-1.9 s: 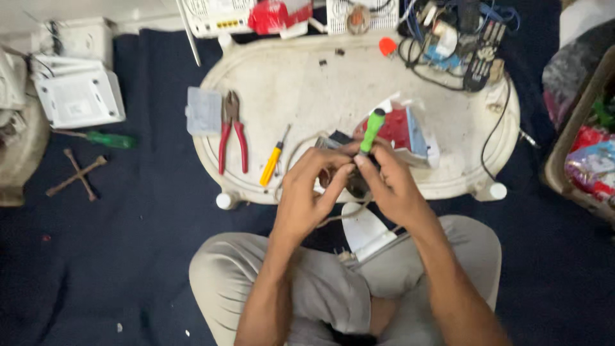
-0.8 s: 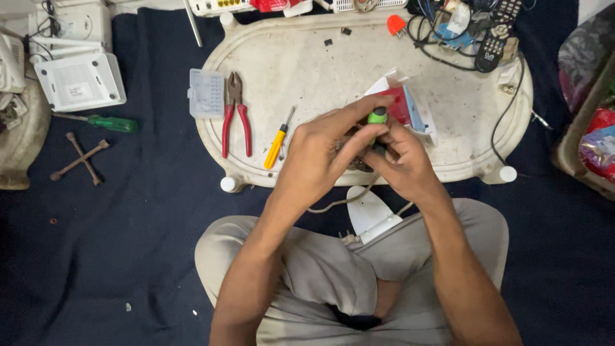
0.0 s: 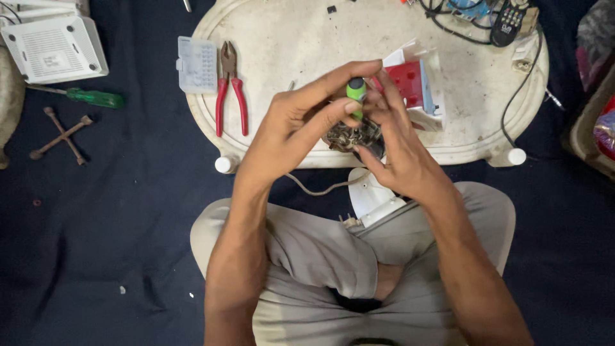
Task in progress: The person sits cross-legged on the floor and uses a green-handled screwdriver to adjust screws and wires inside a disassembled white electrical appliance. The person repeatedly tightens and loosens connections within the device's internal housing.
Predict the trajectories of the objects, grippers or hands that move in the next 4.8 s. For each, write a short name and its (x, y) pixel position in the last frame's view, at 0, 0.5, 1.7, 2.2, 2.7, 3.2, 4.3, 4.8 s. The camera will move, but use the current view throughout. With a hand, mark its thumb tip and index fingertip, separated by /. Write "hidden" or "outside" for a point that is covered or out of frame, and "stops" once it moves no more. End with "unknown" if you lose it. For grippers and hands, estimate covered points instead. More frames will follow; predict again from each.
light green screwdriver: (356, 104) (360, 104) (356, 92) (370, 94) (371, 87) (387, 98) (338, 89) (335, 87)
disassembled electric iron body: (352, 135) (355, 134) (355, 129) (362, 132) (359, 128) (359, 130) (350, 120) (348, 121)
left hand: (349, 105)/(366, 73) (361, 116)/(369, 84) (375, 96)/(372, 69) (389, 99)/(366, 76) (385, 96)/(372, 64) (388, 113)/(394, 84) (342, 70)/(337, 31) (340, 68)/(332, 36)

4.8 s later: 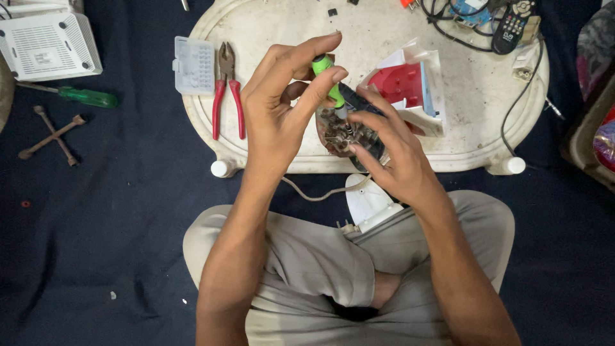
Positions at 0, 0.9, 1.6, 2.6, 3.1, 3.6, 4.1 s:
light green screwdriver: (335, 95) (350, 102) (349, 102) (352, 104) (361, 110) (384, 112) (370, 108)
disassembled electric iron body: (348, 128) (350, 135) (350, 135) (351, 137) (356, 140) (358, 146) (351, 143)
left hand: (341, 76)/(333, 44) (357, 89)/(361, 47) (358, 88)/(359, 48) (361, 90)/(369, 49) (369, 94)/(385, 37) (393, 123)/(408, 84) (379, 121)/(381, 81)
right hand: (351, 149)/(352, 116) (353, 149)/(352, 118) (353, 150)/(349, 118) (352, 150)/(352, 120) (357, 152)/(357, 121) (357, 160)/(360, 125) (351, 156)/(358, 125)

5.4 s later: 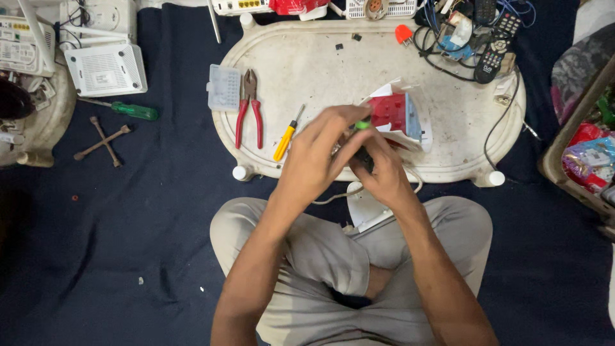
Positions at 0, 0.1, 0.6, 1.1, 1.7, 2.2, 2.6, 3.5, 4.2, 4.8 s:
left hand: (371, 136)/(368, 110) (368, 137)/(363, 113) (375, 142)/(366, 113) (366, 131)/(359, 114) (364, 142)/(364, 113) (364, 139)/(369, 112) (366, 139)/(363, 113) (358, 133)/(354, 107) (353, 138)/(354, 110) (351, 143)/(349, 113)

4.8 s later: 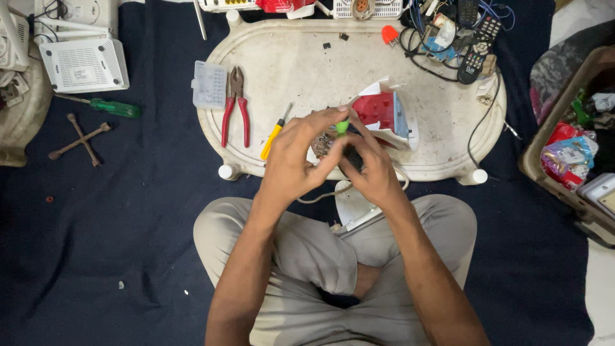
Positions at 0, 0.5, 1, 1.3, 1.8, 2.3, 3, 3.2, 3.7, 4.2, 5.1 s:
light green screwdriver: (341, 129) (330, 115) (338, 120) (338, 117) (340, 122) (346, 131) (350, 128) (348, 126) (350, 125) (347, 122) (350, 120)
left hand: (342, 144)/(339, 114) (332, 127)/(324, 90) (347, 129)/(337, 99) (340, 132)/(339, 98) (351, 134)/(343, 100) (354, 143)/(354, 108) (357, 132)/(361, 101) (358, 132)/(360, 98) (359, 132)/(359, 95) (353, 127)/(356, 92) (358, 128)/(358, 96)

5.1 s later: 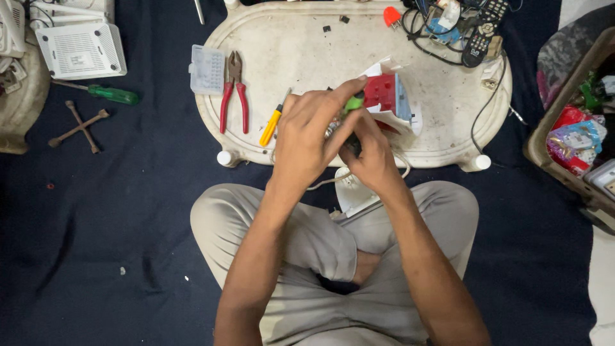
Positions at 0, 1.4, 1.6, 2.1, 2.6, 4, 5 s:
light green screwdriver: (352, 105) (321, 97) (319, 98) (325, 98) (321, 98) (311, 118) (304, 109)
left hand: (361, 113)/(361, 79) (330, 96)/(322, 63) (318, 93)/(312, 54) (324, 89)/(316, 55) (326, 89)/(307, 62) (336, 122)/(316, 89) (330, 102)/(303, 84)
right hand: (341, 147)/(344, 112) (341, 144)/(337, 113) (340, 143)/(336, 112) (340, 143)/(338, 113) (339, 143)/(336, 114) (332, 147)/(340, 114) (329, 152)/(337, 126)

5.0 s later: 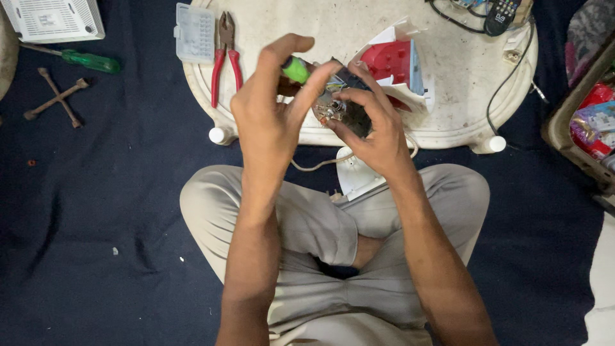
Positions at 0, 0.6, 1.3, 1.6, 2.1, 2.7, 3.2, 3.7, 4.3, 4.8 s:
light green screwdriver: (303, 76) (311, 55) (343, 39) (344, 36) (344, 38) (349, 41) (357, 41) (354, 43) (360, 43) (354, 49)
disassembled electric iron body: (341, 101) (335, 98) (339, 96) (338, 94) (339, 95) (339, 96) (340, 90) (338, 89) stops
left hand: (333, 69)/(302, 45) (327, 23)/outside outside/(360, 3) outside outside/(353, 14) (343, 9)/(350, 14) (338, 125)/(324, 105) (355, 111)/(343, 101) (351, 111)/(341, 103) (343, 110)/(334, 102)
right hand: (328, 126)/(338, 97) (354, 106)/(343, 102) (353, 99)/(345, 97) (352, 96)/(343, 97) (356, 93)/(346, 91) (354, 87)/(348, 83) (363, 84)/(353, 79) (358, 86)/(350, 84) (362, 86)/(353, 83) (359, 92)/(351, 88)

